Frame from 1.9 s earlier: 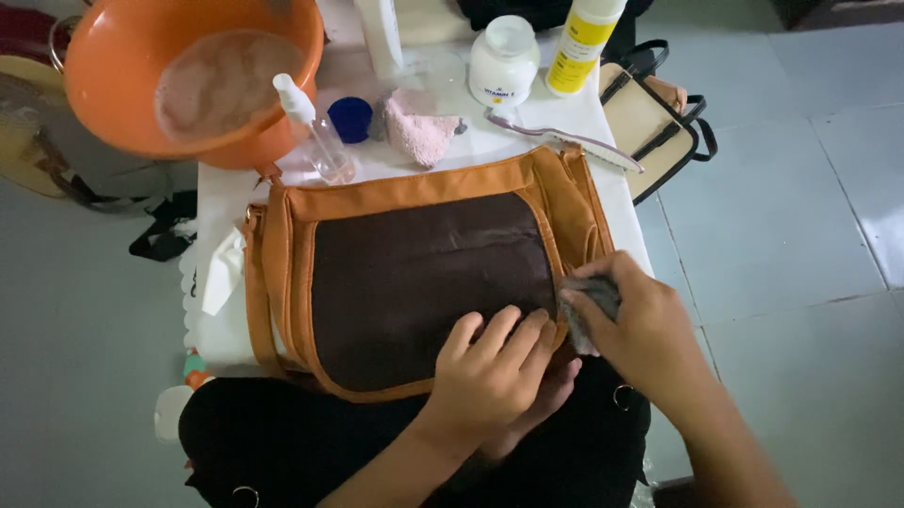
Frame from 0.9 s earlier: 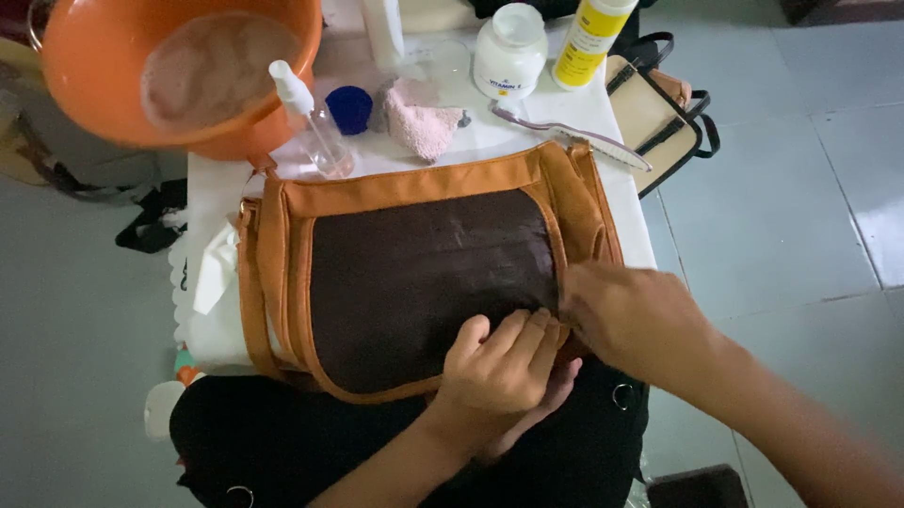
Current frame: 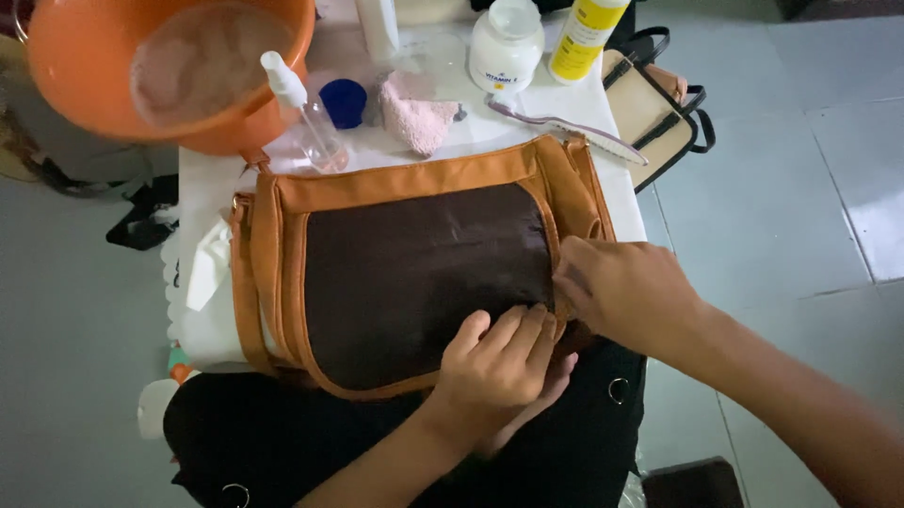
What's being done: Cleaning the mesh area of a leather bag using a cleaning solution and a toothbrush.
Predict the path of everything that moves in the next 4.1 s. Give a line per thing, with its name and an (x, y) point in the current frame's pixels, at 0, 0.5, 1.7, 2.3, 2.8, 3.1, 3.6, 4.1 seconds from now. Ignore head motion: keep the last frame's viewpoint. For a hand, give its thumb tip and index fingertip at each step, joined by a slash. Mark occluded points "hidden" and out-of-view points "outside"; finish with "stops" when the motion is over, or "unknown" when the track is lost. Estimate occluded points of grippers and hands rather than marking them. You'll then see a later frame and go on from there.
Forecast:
grey and pink cloth: (572, 278) (580, 316) (658, 286) (587, 302) (611, 332) (586, 305) (694, 269) (409, 266)
left hand: (564, 349)/(548, 313) (569, 350)/(553, 319) (571, 349)/(551, 318) (570, 349)/(550, 323) (568, 354)/(551, 320) (573, 353)/(556, 321) (564, 325)/(565, 314) (359, 394)/(345, 367)
right hand: (567, 277)/(583, 273) (571, 314)/(582, 310) (643, 274)/(646, 257) (574, 290)/(576, 277) (604, 337)/(584, 324) (575, 307)/(576, 302) (668, 296)/(677, 231) (418, 286)/(399, 225)

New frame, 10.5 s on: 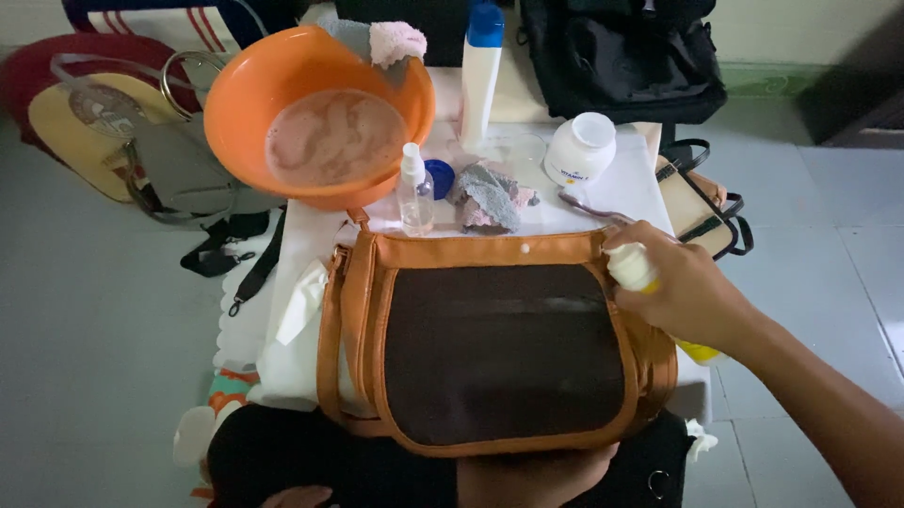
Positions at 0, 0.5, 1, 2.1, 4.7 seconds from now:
white pump bottle with yellow label: (661, 299) (659, 299) (659, 298) (699, 364) (650, 144)
right hand: (625, 299)/(614, 246) (625, 300)/(609, 253) (626, 299)/(604, 242) (639, 341)/(644, 268) (653, 247)/(646, 236)

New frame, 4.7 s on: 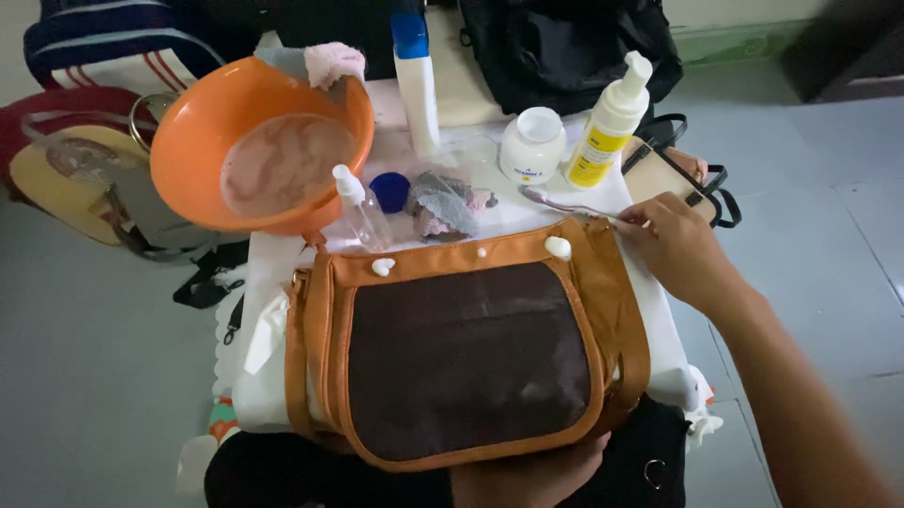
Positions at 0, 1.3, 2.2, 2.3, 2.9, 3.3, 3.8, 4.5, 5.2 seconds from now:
purple and white toothbrush: (586, 212) (602, 269) (659, 378) (642, 397) (628, 404) (619, 406) (614, 403) (613, 420) (605, 429)
right hand: (631, 227)/(624, 217) (641, 307)/(634, 287) (690, 437)/(687, 416) (673, 456)/(670, 433) (656, 461)/(656, 439) (642, 470)/(642, 447) (633, 472)/(633, 453) (629, 477)/(633, 483) (629, 479)/(637, 493)

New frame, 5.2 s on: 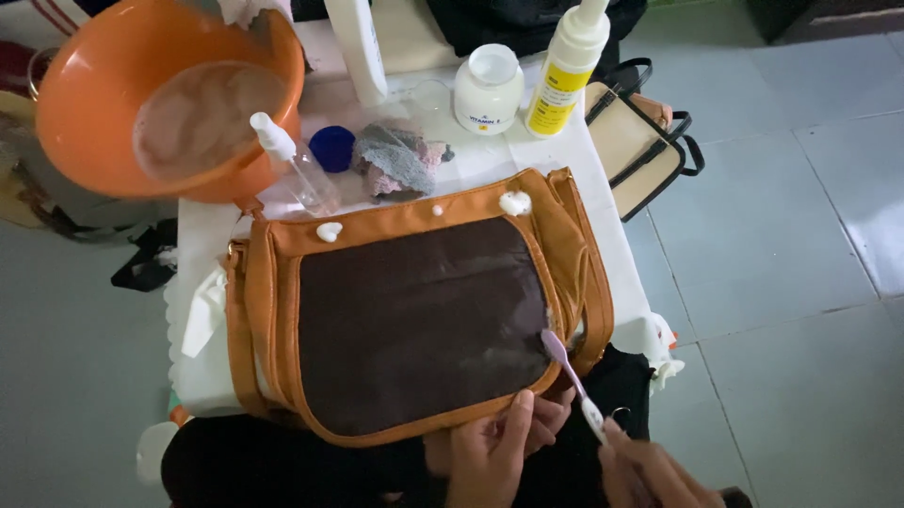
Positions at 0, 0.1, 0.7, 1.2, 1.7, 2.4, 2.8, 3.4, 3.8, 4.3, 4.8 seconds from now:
purple and white toothbrush: (582, 395) (583, 373) (580, 349) (602, 384) (591, 359) (594, 404) (580, 328) (571, 219) (568, 219) (548, 201) (560, 223)
left hand: (530, 400)/(550, 424) (529, 399)/(553, 419) (529, 398)/(554, 413) (530, 398)/(561, 408) (532, 397)/(563, 410) (532, 398)/(547, 426) (530, 393)/(557, 399) (527, 399)/(553, 431) (299, 419)/(334, 423) (268, 313)/(270, 292) (269, 313)/(274, 295)
right hand: (607, 442)/(615, 454) (605, 435)/(607, 421) (608, 408)/(611, 383) (635, 438)/(630, 415) (620, 414)/(622, 391) (616, 455)/(621, 455) (604, 386)/(607, 362) (607, 261)/(604, 247) (613, 246)/(603, 236) (591, 226)/(582, 215) (599, 261)/(593, 247)

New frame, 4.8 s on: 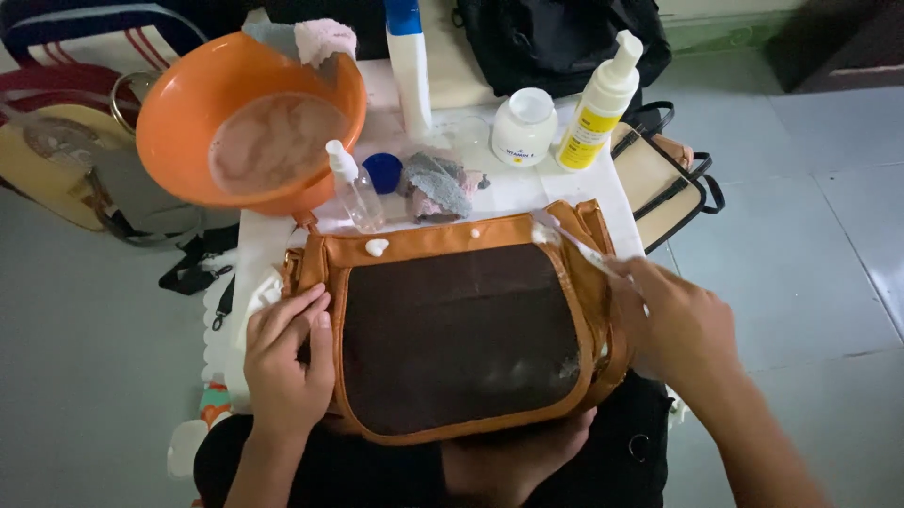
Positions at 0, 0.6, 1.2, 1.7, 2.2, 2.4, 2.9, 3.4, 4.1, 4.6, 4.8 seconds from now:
purple and white toothbrush: (588, 251) (590, 272) (570, 250) (581, 262) (591, 274) (572, 251) (583, 266) (585, 256) (593, 252) (582, 245) (592, 274)
right hand: (623, 287)/(618, 274) (625, 308)/(620, 299) (599, 279)/(600, 261) (614, 294)/(608, 280) (626, 306)/(626, 304) (601, 286)/(601, 272) (620, 301)/(614, 286) (615, 285)/(619, 284) (623, 283)/(627, 268) (618, 277)/(617, 261) (628, 310)/(635, 290)

